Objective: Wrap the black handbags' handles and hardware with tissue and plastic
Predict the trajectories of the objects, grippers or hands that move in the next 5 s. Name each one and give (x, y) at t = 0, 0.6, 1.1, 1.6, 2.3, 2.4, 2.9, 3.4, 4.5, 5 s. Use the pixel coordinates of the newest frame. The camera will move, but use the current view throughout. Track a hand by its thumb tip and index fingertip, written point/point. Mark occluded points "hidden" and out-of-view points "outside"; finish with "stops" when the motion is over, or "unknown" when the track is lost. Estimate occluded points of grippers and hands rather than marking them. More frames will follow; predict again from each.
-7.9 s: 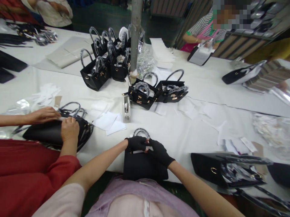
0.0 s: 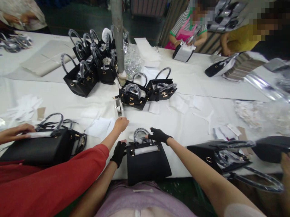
black handbag with plastic-wrapped handles: (148, 160) (155, 162) (158, 158) (160, 156) (156, 146) (155, 144) (157, 148) (161, 156) (158, 157) (161, 164)
left hand: (127, 125)/(127, 125) (126, 137)/(128, 137) (137, 153)/(138, 149) (145, 160)/(144, 148) unknown

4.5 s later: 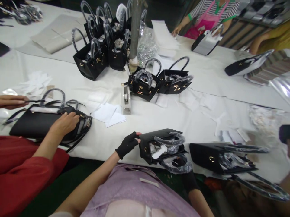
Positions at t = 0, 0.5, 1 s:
black handbag with plastic-wrapped handles: (161, 148) (164, 155) (163, 143)
left hand: (140, 140)/(141, 135) (152, 159)/(154, 143) (150, 133)/(151, 131)

